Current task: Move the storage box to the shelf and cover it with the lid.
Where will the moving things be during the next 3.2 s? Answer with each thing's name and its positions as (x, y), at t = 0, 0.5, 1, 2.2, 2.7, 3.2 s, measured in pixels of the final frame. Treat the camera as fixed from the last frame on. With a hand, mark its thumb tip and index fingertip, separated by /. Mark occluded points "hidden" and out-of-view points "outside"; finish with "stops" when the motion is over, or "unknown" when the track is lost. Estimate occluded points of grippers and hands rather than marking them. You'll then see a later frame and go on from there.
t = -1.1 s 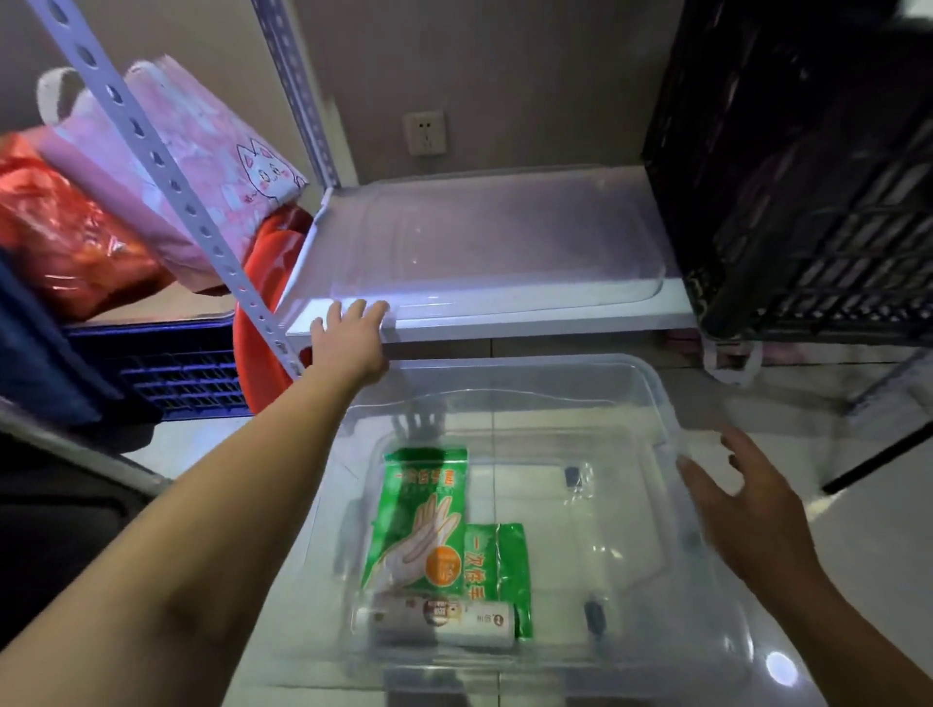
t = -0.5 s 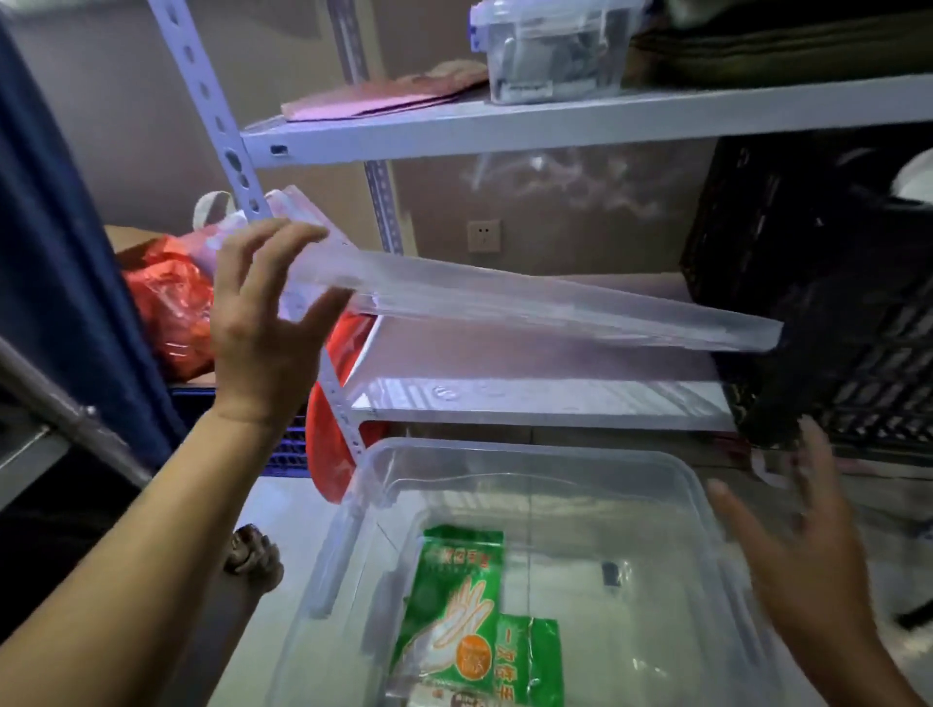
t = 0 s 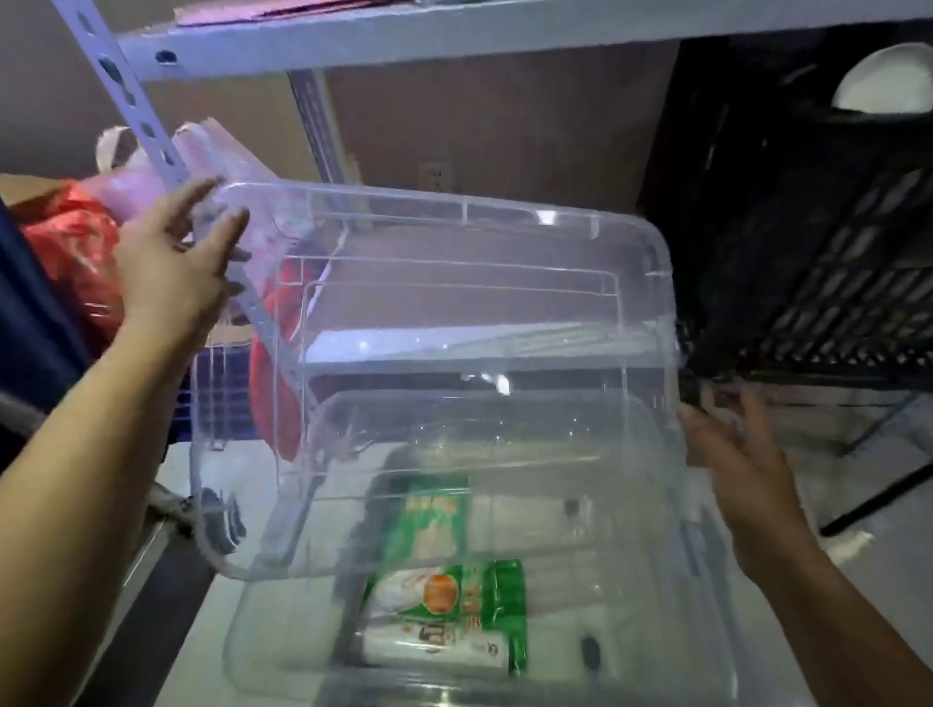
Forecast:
clear plastic lid: (437, 372) (481, 534) (477, 538) (483, 538) (486, 427) (490, 248)
large clear plastic storage box: (481, 554) (481, 554) (481, 554) (483, 555) (485, 448) (488, 281)
left hand: (237, 199)/(224, 167) (328, 402)/(327, 380) (305, 478)/(318, 494) (285, 622)/(298, 573) unknown
right hand: (681, 405)/(727, 366) (644, 487)/(668, 468) (662, 534)/(674, 490) (685, 616)/(674, 545) unknown

